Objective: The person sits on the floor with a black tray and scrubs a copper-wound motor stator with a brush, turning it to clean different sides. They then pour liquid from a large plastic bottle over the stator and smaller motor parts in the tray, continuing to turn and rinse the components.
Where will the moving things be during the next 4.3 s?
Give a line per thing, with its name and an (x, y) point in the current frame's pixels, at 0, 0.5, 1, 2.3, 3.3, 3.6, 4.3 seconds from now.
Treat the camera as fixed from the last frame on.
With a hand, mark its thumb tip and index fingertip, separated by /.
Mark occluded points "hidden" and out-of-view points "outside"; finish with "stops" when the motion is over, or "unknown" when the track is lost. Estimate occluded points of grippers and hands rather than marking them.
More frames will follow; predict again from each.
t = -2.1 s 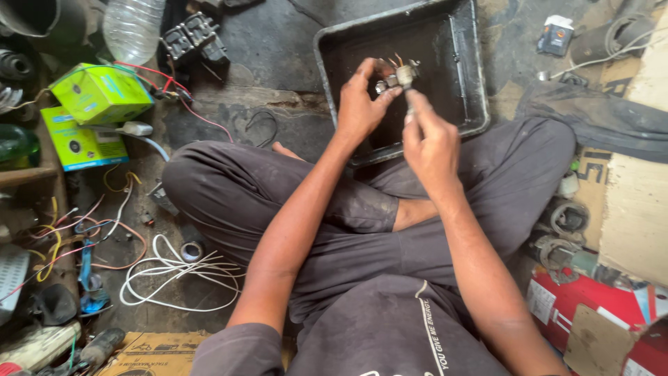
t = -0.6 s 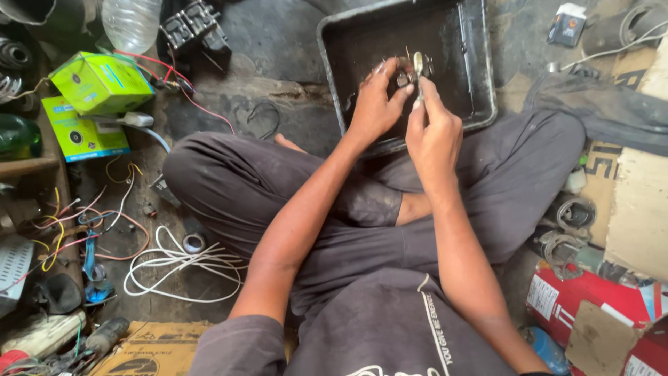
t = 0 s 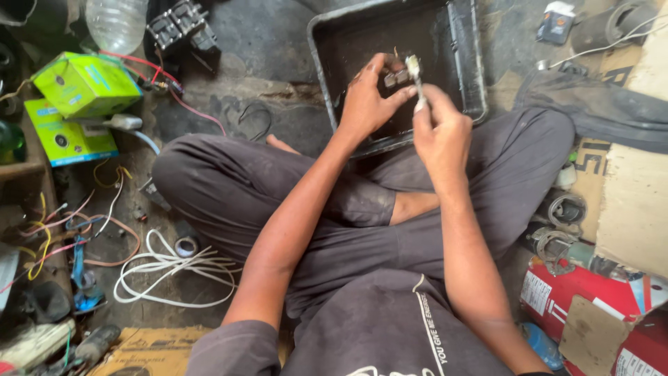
copper-wound motor stator: (392, 78) (383, 68) (386, 71) (380, 71) (390, 93) (385, 96) (390, 89)
white toothbrush: (416, 81) (427, 108) (411, 95) (399, 95) (423, 112) (402, 114) (417, 97)
left hand: (412, 90)/(394, 68) (392, 81)/(388, 53) (405, 84)/(392, 65) (390, 87)/(385, 64) (397, 104)/(386, 69) (399, 105)/(385, 85) (401, 99)/(386, 77)
right hand: (420, 107)/(422, 90) (426, 123)/(427, 107) (416, 120)/(419, 93) (412, 115)/(411, 84) (427, 121)/(426, 104) (409, 131)/(411, 105) (416, 124)/(418, 97)

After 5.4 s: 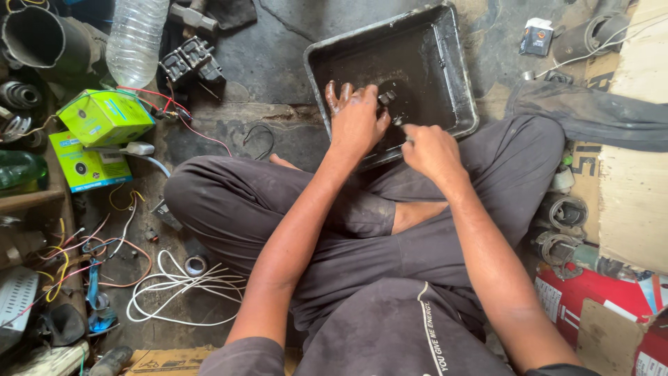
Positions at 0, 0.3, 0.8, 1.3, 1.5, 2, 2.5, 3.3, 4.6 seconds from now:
copper-wound motor stator: (380, 102) (380, 102) (377, 87) (377, 75) (380, 62) (377, 56) (378, 61) (385, 66) (384, 69)
white toothbrush: (404, 129) (419, 118) (385, 112) (425, 110) (401, 131) (378, 93) (375, 108) stops
left hand: (388, 110)/(373, 91) (391, 108)/(370, 95) (377, 103)/(363, 80) (365, 67)/(361, 63) (352, 52)/(359, 46) (359, 61)/(355, 65) (366, 65)/(359, 69) (365, 67)/(361, 71) (363, 67)/(364, 64)
right hand: (411, 143)/(407, 130) (423, 131)/(418, 114) (397, 126)/(396, 99) (425, 128)/(426, 114) (404, 142)/(400, 129) (380, 121)/(377, 91) (379, 116)/(379, 90) (384, 122)/(384, 99) (384, 128)/(382, 107)

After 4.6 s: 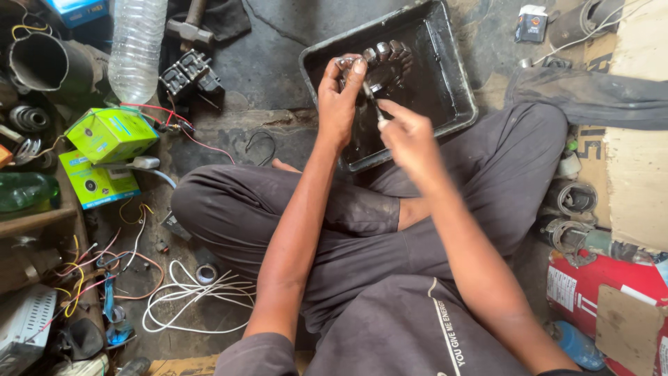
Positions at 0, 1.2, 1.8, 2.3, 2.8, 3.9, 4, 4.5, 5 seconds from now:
copper-wound motor stator: (380, 67) (380, 78) (375, 68) (377, 64) (385, 87) (366, 65) stops
white toothbrush: (377, 109) (370, 106) (363, 113) (371, 102) (408, 116) (410, 112) (404, 130) (353, 115) (357, 111)
left hand: (359, 67)/(360, 64) (350, 60)/(349, 71) (348, 62)/(349, 71) (354, 62)/(351, 71) (401, 89)/(380, 79) (351, 57)/(352, 64) (327, 53)/(342, 50) (327, 53)/(332, 61) (326, 58)/(338, 56)
right hand: (384, 126)/(381, 105) (372, 133)/(371, 104) (372, 127)/(368, 105) (374, 127)/(373, 103) (413, 131)/(408, 116) (413, 128)/(401, 111) (412, 135)/(399, 117) (365, 133)/(362, 100) (368, 133)/(361, 106)

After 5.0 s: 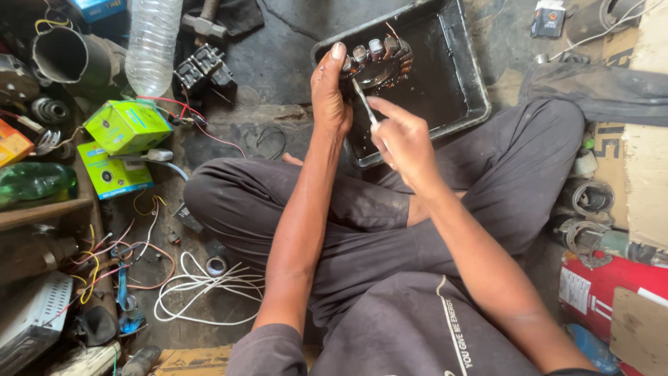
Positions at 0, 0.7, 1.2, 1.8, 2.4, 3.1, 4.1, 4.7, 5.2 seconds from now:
copper-wound motor stator: (377, 65) (379, 71) (383, 85) (376, 84) (377, 66) (384, 65) (385, 70) (383, 83) (400, 64)
white toothbrush: (367, 107) (367, 117) (432, 109) (410, 121) (411, 114) (370, 105) (389, 114) (399, 123) (393, 102)
left hand: (338, 53)/(350, 51) (345, 46)/(349, 57) (404, 90)/(375, 86) (384, 78)/(375, 57) (349, 46)/(353, 54) (352, 47)/(351, 63) (385, 54)/(373, 70) (397, 77)/(378, 74) (382, 55)/(380, 70)
right hand: (378, 129)/(372, 101) (376, 133)/(367, 108) (440, 123)/(434, 106) (417, 130)/(410, 116) (421, 131)/(413, 103) (376, 128)/(373, 103) (402, 132)/(394, 111) (407, 137)/(398, 122) (396, 124)/(392, 97)

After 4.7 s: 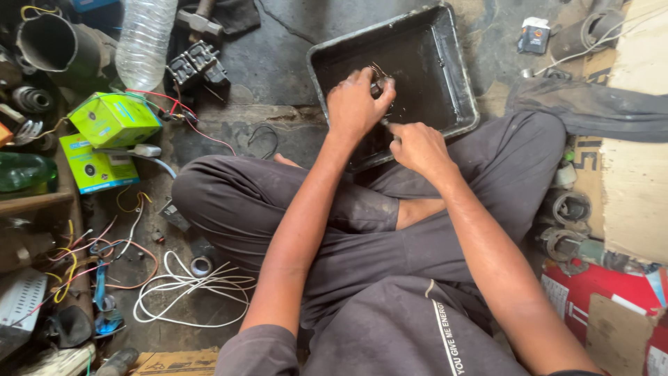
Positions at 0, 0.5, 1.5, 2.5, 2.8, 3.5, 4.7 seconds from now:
copper-wound motor stator: (376, 88) (393, 70) (371, 71) (389, 111) (396, 104) (402, 137) (407, 137)
white toothbrush: (390, 128) (384, 109) (459, 117) hidden hidden (472, 120) (472, 120)
large plastic bottle with blue cap: hidden hidden outside outside outside (569, 131) (561, 76)
left hand: (390, 83)/(371, 79) (377, 61)/(374, 75) (386, 81)/(368, 84) (406, 121)/(393, 107) (412, 121)/(398, 103) (414, 167)/(410, 141) (340, 62)/(396, 60)
right hand: (398, 142)/(389, 127) (389, 128)/(385, 101) (460, 132)/(463, 117) outside outside (552, 144)/(543, 130) (487, 107)/(533, 80)

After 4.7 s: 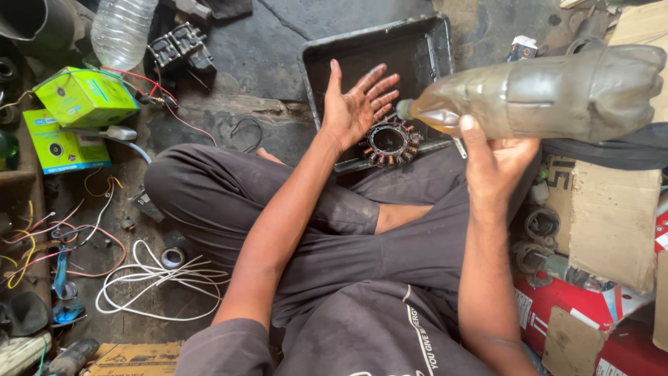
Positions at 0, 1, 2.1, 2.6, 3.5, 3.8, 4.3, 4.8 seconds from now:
large plastic bottle with blue cap: (543, 98) (545, 88) (532, 119) (533, 121) (530, 117) (530, 119) (543, 107) (517, 94)
left hand: (331, 60)/(388, 64) (391, 73)/(400, 112) (360, 69)/(411, 81) (358, 60)/(375, 105) (349, 65)/(359, 108) (348, 65)/(358, 108) (416, 134)/(411, 91) (404, 125)/(413, 100)
right hand: (472, 121)/(516, 99) (473, 114)/(529, 85) (463, 129)/(516, 109) (464, 134)/(526, 118) (468, 133)/(523, 116) (466, 134)/(516, 114) (484, 119)/(537, 113) (451, 117)/(504, 99)

